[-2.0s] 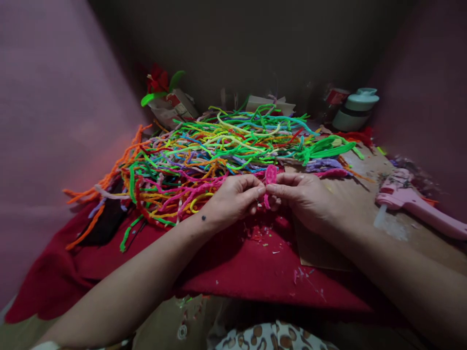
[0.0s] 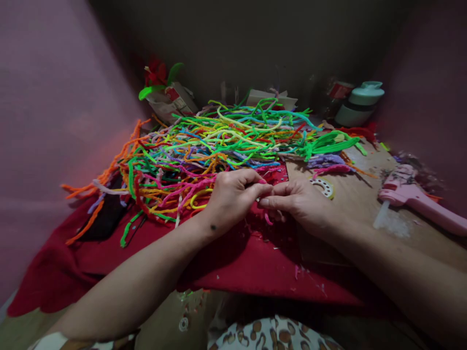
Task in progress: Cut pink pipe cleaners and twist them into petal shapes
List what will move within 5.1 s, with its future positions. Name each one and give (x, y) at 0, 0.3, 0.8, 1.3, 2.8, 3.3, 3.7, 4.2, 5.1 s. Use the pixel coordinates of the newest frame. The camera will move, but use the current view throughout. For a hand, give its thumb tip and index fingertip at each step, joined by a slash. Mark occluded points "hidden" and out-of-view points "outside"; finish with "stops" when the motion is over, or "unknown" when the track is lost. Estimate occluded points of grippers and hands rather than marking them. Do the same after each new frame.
pink pipe cleaner petal: (266, 202) (273, 176) (271, 184) (276, 179) (273, 181) (276, 176) (279, 176) (282, 175) (284, 171)
left hand: (270, 185)/(268, 191) (272, 185)/(268, 191) (262, 191)/(261, 200) (278, 188)/(268, 188) (275, 188)/(265, 195) (272, 186)/(267, 191) (275, 192)/(271, 196) (274, 193)/(269, 196) (272, 185)/(268, 190)
right hand: (261, 203)/(271, 215) (267, 185)/(268, 192) (263, 194)/(275, 202) (270, 184)/(279, 194) (276, 171)/(280, 189) (275, 172)/(275, 181) (273, 175)/(276, 184) (278, 172)/(284, 183) (278, 172)/(285, 182)

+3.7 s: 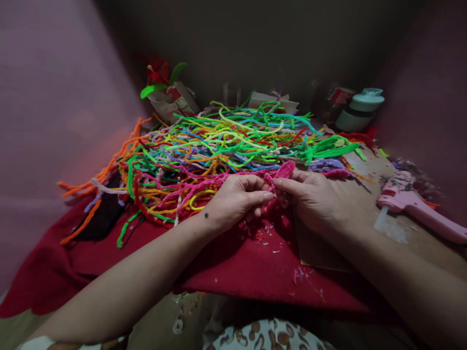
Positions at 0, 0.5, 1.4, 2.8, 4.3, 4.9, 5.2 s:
pink pipe cleaner petal: (279, 180) (282, 179) (283, 175) (281, 179) (279, 175) (273, 181) (265, 174)
left hand: (275, 196)/(271, 199) (274, 197)/(268, 199) (272, 189)/(268, 194) (275, 191)/(268, 202) (274, 189)/(275, 206) (274, 184)/(274, 183) (271, 178)/(269, 182)
right hand: (274, 179)/(276, 188) (279, 176)/(284, 187) (279, 176)/(285, 186) (274, 184)/(273, 190) (271, 182)/(271, 190) (263, 195)/(267, 201) (263, 195)/(266, 205)

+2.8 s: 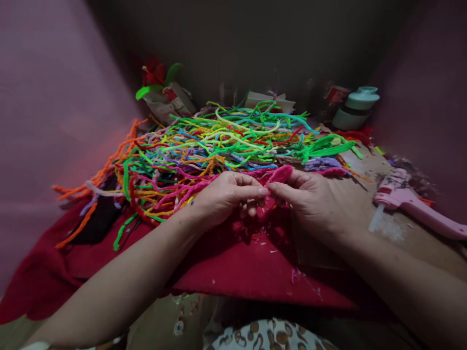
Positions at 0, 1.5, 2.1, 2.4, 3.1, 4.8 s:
pink pipe cleaner petal: (278, 179) (276, 175) (270, 181) (261, 174) (266, 172) (329, 174)
left hand: (272, 191)/(264, 203) (270, 189)/(271, 206) (270, 184)/(270, 183) (267, 178)/(266, 183) (267, 182)/(267, 186) unknown
right hand: (270, 184)/(270, 190) (267, 183)/(268, 190) (260, 195)/(264, 201) (259, 195)/(263, 205) (259, 189)/(264, 202) (249, 230)/(262, 244)

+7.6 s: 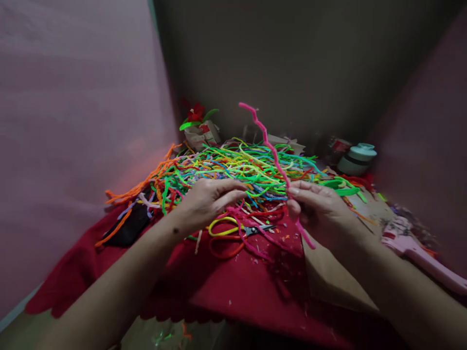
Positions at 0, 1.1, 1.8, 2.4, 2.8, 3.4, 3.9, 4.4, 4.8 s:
long pink pipe cleaner: (276, 160) (242, 200) (247, 202) (275, 193) (252, 219) (291, 204) (268, 160) (298, 187) (291, 195)
left hand: (244, 195)/(249, 193) (221, 154)/(223, 150) (202, 152)/(205, 150) (212, 164)/(214, 160) (214, 167)/(216, 161) (220, 151)/(233, 147) (258, 157)/(256, 161) (294, 187)/(288, 189) (292, 199)/(288, 194)
right hand: (287, 189)/(290, 194) (265, 246)/(272, 259) (284, 233)/(284, 248) (324, 209)/(338, 231) (292, 295)/(310, 337) unknown

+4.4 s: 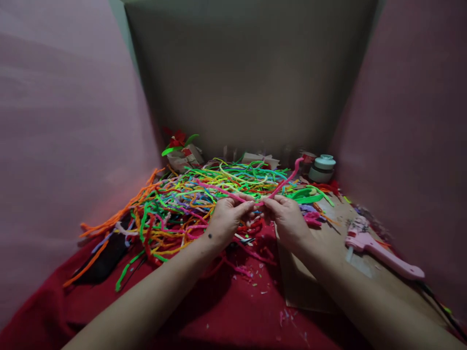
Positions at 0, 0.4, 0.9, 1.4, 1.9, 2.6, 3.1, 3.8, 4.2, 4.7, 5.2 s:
long pink pipe cleaner: (259, 201) (256, 210) (253, 210) (238, 198) (235, 199) (231, 209) (232, 208) (231, 208) (232, 206) (240, 202) (242, 207)
left hand: (259, 201)/(256, 203) (260, 212)/(259, 208) (257, 215)/(258, 215) (254, 209)/(253, 215) (244, 199)/(242, 209) (220, 186)/(222, 184) (214, 181)/(219, 179) (226, 186)/(225, 186) (228, 186)/(228, 187) (253, 217)/(250, 224) (253, 212)/(247, 217)
right hand: (261, 198)/(262, 206) (255, 215)/(253, 225) (252, 222)/(253, 232) (252, 218)/(250, 231) (246, 223)/(249, 235) (243, 233)/(251, 247) (245, 232)/(251, 247) (246, 233)/(251, 248) (246, 230)/(250, 245) (252, 223)/(252, 232) (251, 224)/(249, 228)

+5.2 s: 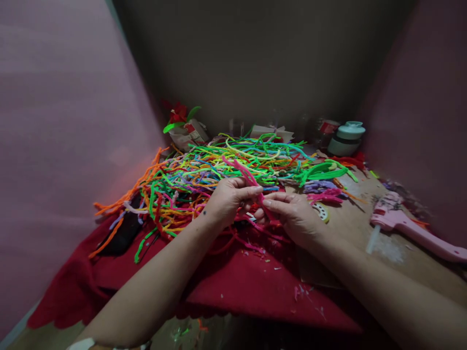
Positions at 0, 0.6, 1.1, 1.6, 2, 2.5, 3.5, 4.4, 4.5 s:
long pink pipe cleaner: (252, 183) (254, 183) (256, 181) (270, 197) (261, 194) (271, 185) (260, 191) (252, 211) (252, 217)
left hand: (265, 189)/(258, 194) (267, 191)/(261, 196) (262, 195)/(267, 199) (259, 208)/(255, 213) (267, 198)/(259, 205) (273, 198)/(262, 207) (254, 198)/(248, 207) (260, 199)/(257, 210) (260, 199)/(256, 208)
right hand: (263, 201)/(260, 205) (263, 202)/(263, 207) (265, 200)/(267, 208) (262, 211)/(264, 220) (271, 204)/(266, 209) (271, 205)/(272, 216) (265, 201)/(256, 190) (257, 209)/(261, 222) (256, 208)/(262, 222)

